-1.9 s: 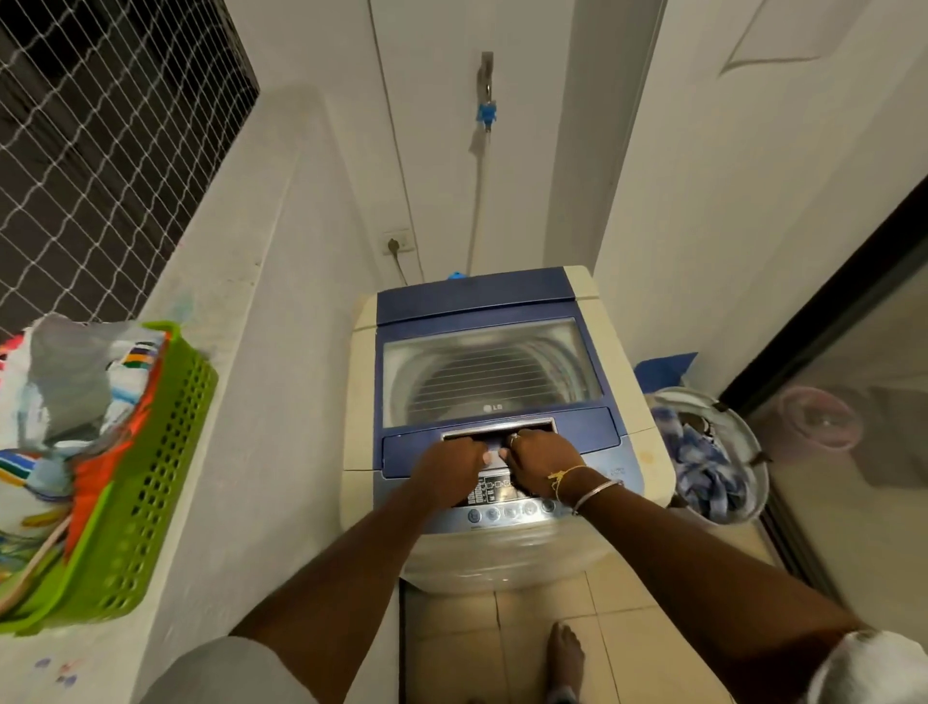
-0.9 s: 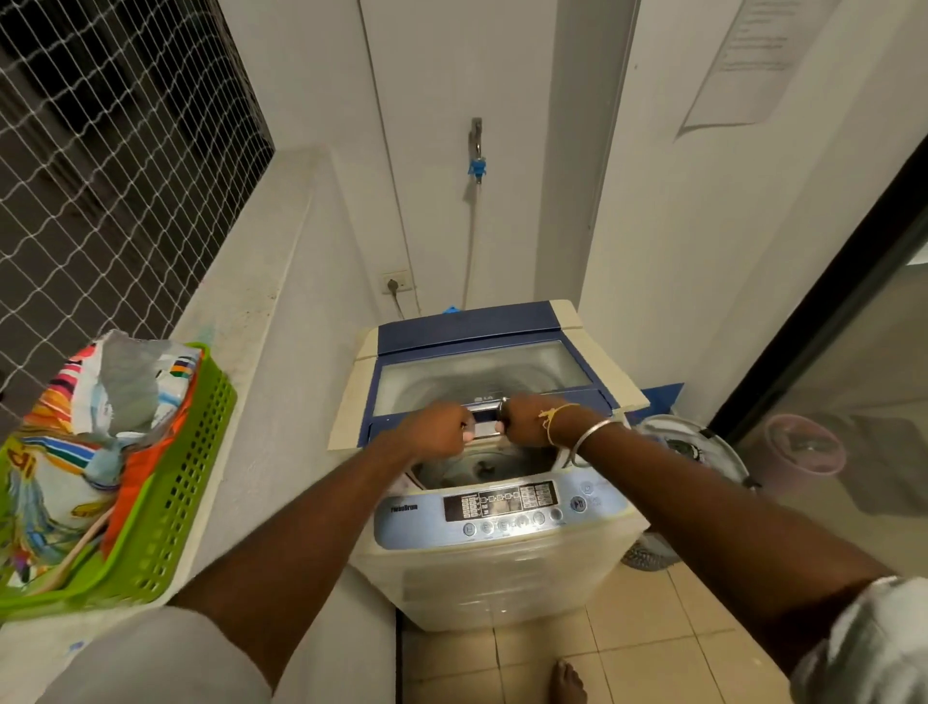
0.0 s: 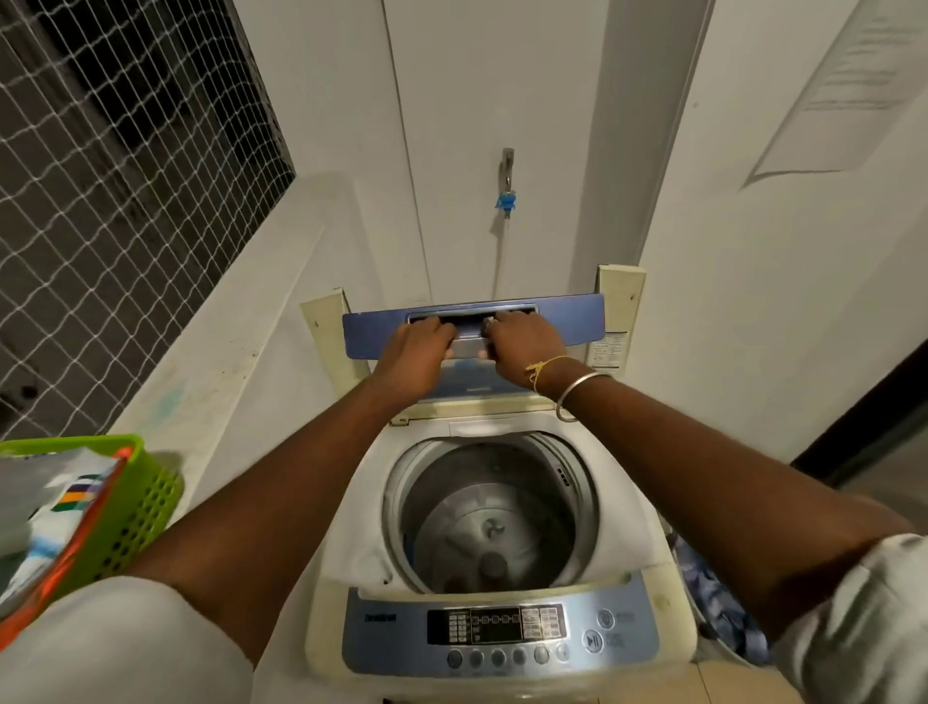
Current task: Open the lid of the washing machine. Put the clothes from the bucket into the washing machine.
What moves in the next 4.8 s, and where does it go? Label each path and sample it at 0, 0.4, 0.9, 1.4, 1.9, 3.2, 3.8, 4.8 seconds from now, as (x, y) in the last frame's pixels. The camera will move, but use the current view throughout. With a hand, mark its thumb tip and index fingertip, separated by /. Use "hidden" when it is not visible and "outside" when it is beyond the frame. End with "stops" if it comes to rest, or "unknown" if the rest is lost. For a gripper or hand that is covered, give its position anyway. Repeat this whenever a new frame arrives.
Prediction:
blue washing machine lid with window: (473, 345) (474, 350) (478, 350) (426, 393) stops
blue plaid shirt: (725, 610) (725, 610) (725, 610) (725, 610) (725, 610) (725, 610) (729, 555) (779, 474)
left hand: (437, 361)/(449, 347) (436, 379)/(454, 332) (438, 391)/(457, 336) (439, 455)/(436, 399) (461, 550)/(450, 502) (842, 560)/(804, 536) (748, 572)/(735, 531) unknown
right hand: (492, 348)/(492, 333) (504, 360)/(499, 344) (503, 375)/(490, 337) (503, 451)/(499, 397) (503, 555)/(510, 490) (818, 548)/(829, 504) (757, 578)/(765, 549) (792, 487)/(798, 454)

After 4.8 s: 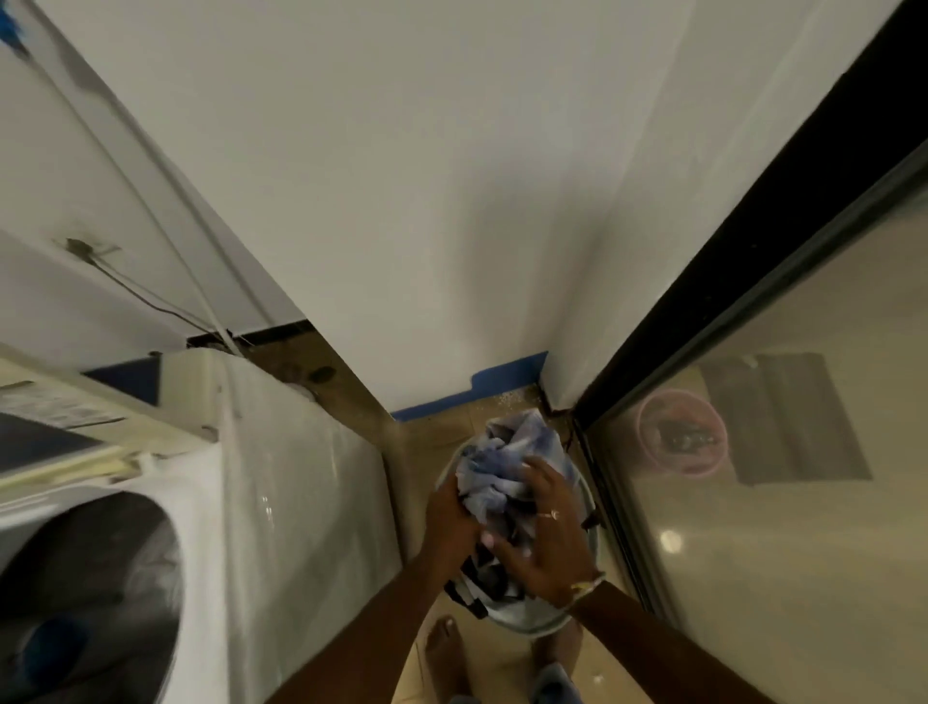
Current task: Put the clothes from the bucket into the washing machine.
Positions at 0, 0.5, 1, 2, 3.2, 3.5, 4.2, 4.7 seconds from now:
blue plaid shirt: (508, 472) (391, 401) outside (155, 589) (155, 589) (155, 589) hidden hidden
dark grey-green garment: (419, 571) (419, 571) (419, 571) hidden (479, 496) (386, 423) (167, 558) (149, 620)
right hand: (490, 523)/(511, 462) (394, 532)/(402, 514) outside (424, 455)/(421, 462) (484, 457)/(457, 446) (288, 435)/(281, 409) outside/(0, 547) (412, 435)/(411, 438)

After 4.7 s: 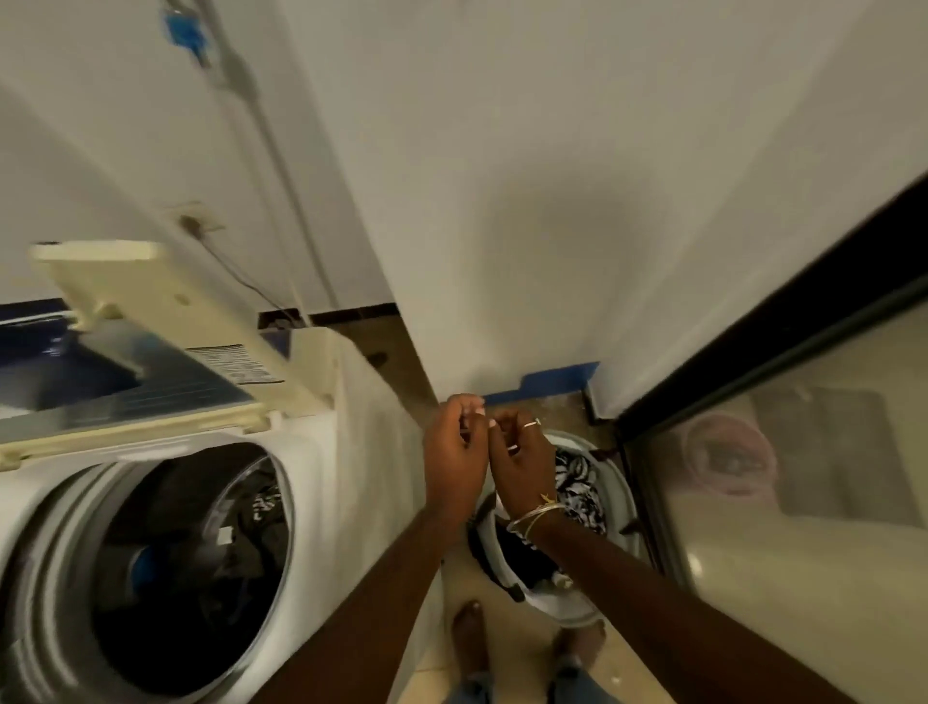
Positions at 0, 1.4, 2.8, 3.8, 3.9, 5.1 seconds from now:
black and white patterned garment: (576, 491) (558, 452) (235, 561) stops
left hand: (486, 414)/(491, 411) (551, 474)/(546, 454) (214, 539)/(229, 526) (217, 484)/(219, 473) (297, 447)/(300, 437) unknown
right hand: (501, 424)/(500, 426) (560, 435)/(547, 417) (260, 504)/(267, 496) (236, 470)/(241, 472) (323, 446)/(326, 453) (563, 473)/(555, 475)

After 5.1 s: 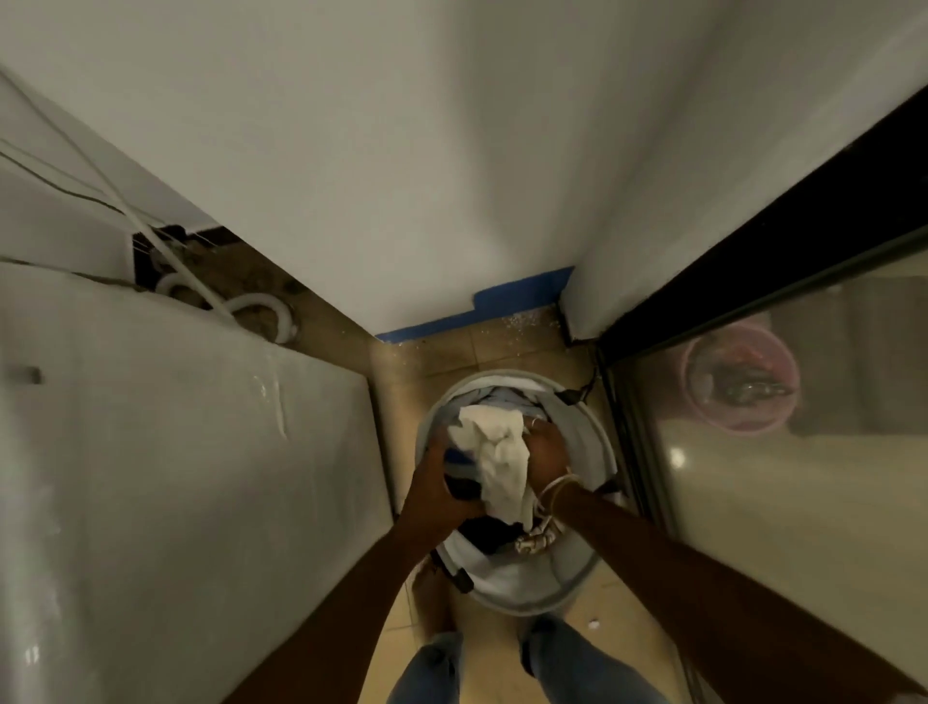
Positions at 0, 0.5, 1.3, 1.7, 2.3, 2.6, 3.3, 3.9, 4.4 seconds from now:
off-white cloth: (494, 453) (264, 343) outside (0, 556) stops
light grey shirt with blue trim: (500, 402) (500, 402) (500, 402) (500, 402) (488, 430) (487, 432) (494, 413) (5, 396) outside

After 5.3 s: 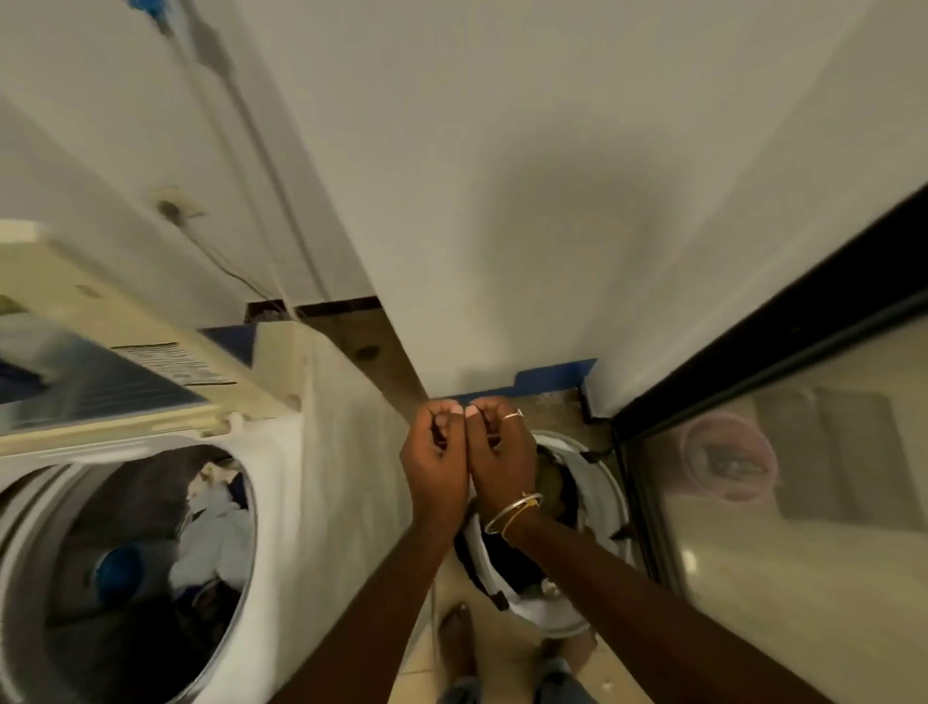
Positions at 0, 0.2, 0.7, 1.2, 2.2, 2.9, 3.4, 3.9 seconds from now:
olive green garment: (548, 479) (536, 478) (521, 478) (531, 477) (357, 648) outside hidden hidden
left hand: (463, 413)/(469, 410) (525, 441)/(532, 444) (507, 487)/(501, 475) (541, 510)/(511, 456) (342, 593)/(373, 552) outside (41, 582)/(60, 561) (386, 513)/(399, 507)
right hand: (481, 409)/(476, 415) (535, 442)/(532, 448) (510, 498)/(529, 472) (541, 488)/(537, 471) (534, 571)/(451, 519) (32, 658)/(44, 623) (98, 566)/(121, 534) (404, 512)/(415, 498)

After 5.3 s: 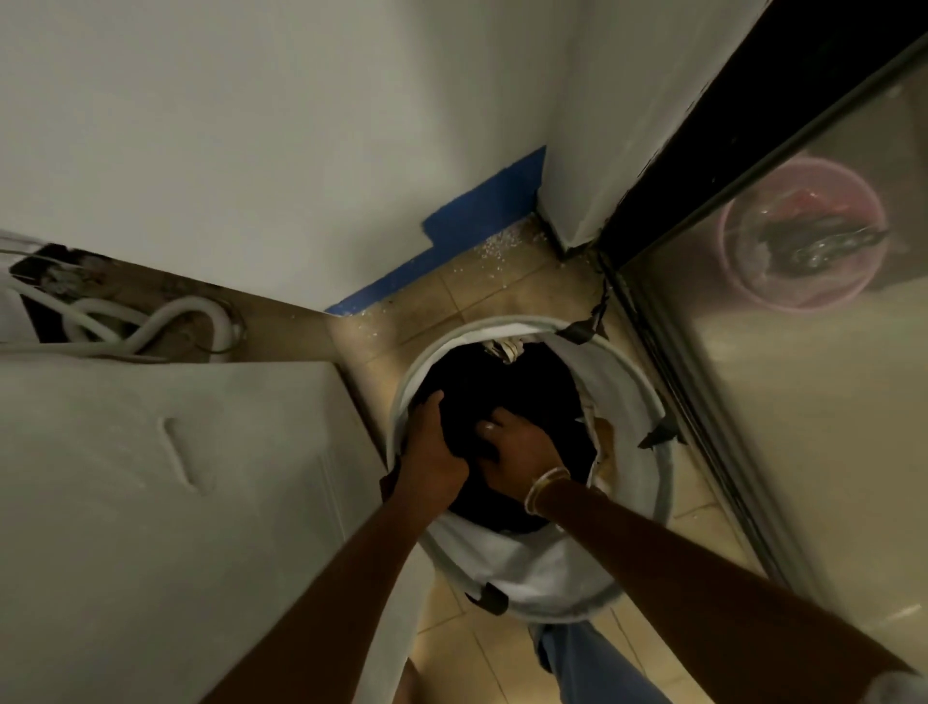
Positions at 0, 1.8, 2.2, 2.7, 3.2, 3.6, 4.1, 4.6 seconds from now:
large black garment: (500, 421) hidden outside hidden hidden hidden hidden outside

